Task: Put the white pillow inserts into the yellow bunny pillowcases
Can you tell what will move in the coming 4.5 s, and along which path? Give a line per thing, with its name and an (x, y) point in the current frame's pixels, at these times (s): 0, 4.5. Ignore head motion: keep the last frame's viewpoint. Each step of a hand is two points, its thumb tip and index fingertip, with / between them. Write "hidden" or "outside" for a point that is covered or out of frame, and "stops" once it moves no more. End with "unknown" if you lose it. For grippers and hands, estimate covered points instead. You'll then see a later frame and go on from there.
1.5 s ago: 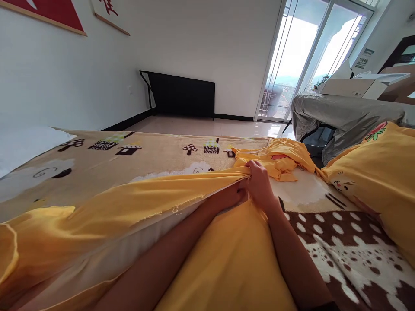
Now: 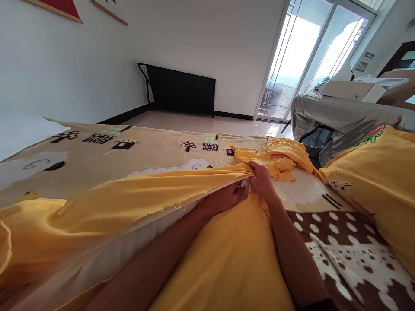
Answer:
yellow pillowcase: (175, 225) (179, 212)
white pillow insert: (107, 259) (143, 238)
left hand: (245, 187)/(250, 182) (246, 220)/(250, 226)

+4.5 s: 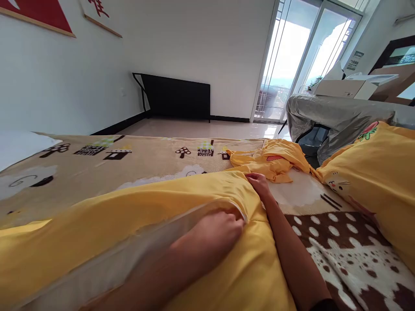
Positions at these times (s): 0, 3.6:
right hand: (244, 177)/(244, 176) (234, 16)/(242, 75)

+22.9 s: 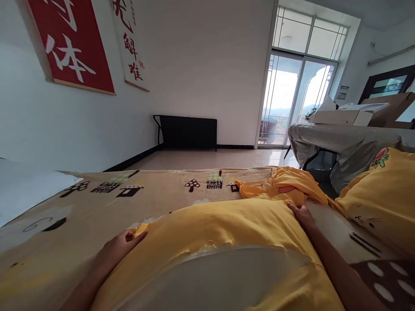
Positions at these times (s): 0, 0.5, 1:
yellow pillowcase: (217, 238) (216, 241) (204, 245)
white pillow insert: (224, 281) (218, 285) (219, 292)
left hand: (146, 230)/(139, 238) (145, 233)/(135, 235) (107, 216)/(101, 221)

